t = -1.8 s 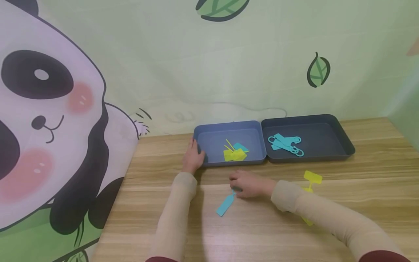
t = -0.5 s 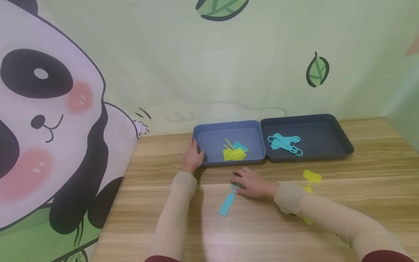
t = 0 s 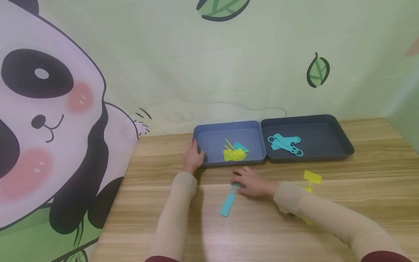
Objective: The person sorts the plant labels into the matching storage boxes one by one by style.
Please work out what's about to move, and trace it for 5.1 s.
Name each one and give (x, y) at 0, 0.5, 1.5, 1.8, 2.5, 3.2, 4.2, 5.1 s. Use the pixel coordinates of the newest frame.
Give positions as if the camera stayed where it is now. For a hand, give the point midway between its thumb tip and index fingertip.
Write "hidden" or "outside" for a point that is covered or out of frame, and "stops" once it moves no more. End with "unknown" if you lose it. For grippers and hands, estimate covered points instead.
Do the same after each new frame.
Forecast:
turquoise ring-top plant label: (228, 203) (228, 203) (230, 189) (233, 179) (245, 157) (265, 139) (280, 138) (279, 144)
right hand: (230, 183) (230, 183) (238, 178) (241, 170) (254, 153) (271, 139) (289, 137) (289, 141)

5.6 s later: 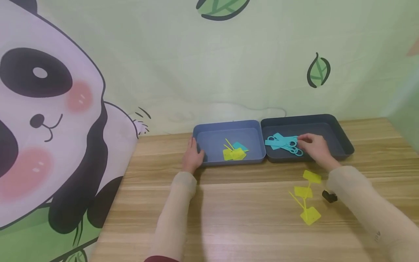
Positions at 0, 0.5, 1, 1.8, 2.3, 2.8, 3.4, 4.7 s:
right hand: (288, 139) (290, 152) (296, 167) (305, 175) (306, 176) (304, 173) (298, 169) (300, 171)

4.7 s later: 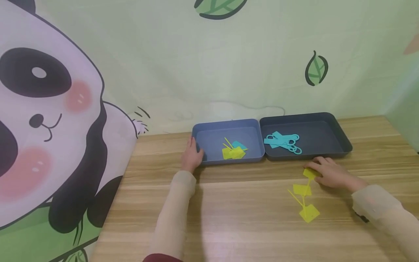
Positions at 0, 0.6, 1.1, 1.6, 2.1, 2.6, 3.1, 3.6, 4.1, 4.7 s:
yellow T-shaped plant label: (310, 174) (312, 173) (312, 171) (299, 160) (283, 155) (271, 149) (259, 146) (249, 145) (241, 146) (237, 151)
right hand: (299, 169) (302, 167) (303, 162) (294, 152) (280, 148) (269, 145) (258, 142) (249, 141) (242, 142) (238, 145)

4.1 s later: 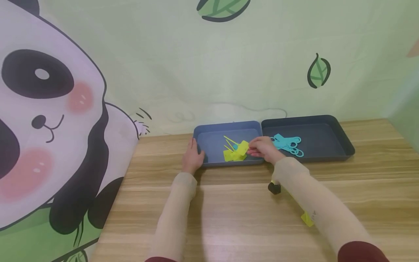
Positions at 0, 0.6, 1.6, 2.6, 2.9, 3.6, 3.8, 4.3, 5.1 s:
right hand: (243, 144) (240, 147) (241, 143) (264, 162) (271, 168) (284, 179) (287, 182) (288, 187) (285, 184)

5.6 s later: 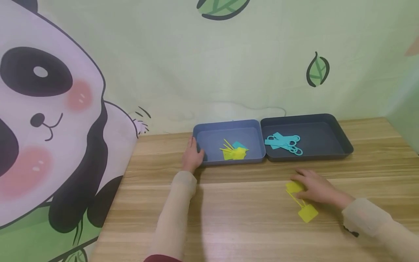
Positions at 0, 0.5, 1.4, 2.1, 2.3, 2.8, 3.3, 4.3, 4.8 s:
yellow T-shaped plant label: (295, 187) (296, 186) (298, 184) (298, 181) (300, 177) (304, 168) (299, 163) (279, 153) (270, 151)
yellow T-shaped plant label: (308, 213) (308, 213) (296, 215) stops
right hand: (283, 182) (287, 180) (291, 181) (291, 179) (292, 177) (295, 170) (292, 163) (274, 153) (266, 148)

